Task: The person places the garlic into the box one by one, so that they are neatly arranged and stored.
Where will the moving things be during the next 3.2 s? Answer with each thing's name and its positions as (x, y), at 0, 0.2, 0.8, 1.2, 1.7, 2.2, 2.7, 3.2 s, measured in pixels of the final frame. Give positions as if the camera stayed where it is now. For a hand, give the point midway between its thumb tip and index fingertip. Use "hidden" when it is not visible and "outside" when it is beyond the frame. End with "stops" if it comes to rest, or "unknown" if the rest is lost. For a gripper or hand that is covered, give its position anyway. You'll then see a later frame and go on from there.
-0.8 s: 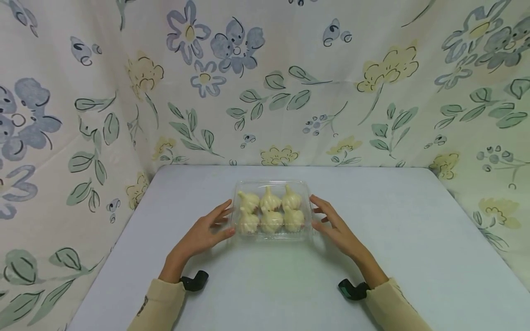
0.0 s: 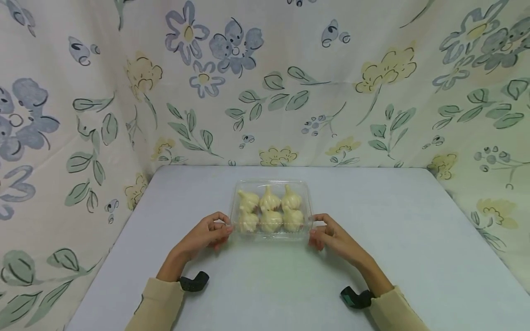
clear plastic box of garlic: (270, 211) (271, 209) (274, 203) stops
left hand: (230, 229) (231, 225) (233, 217) stops

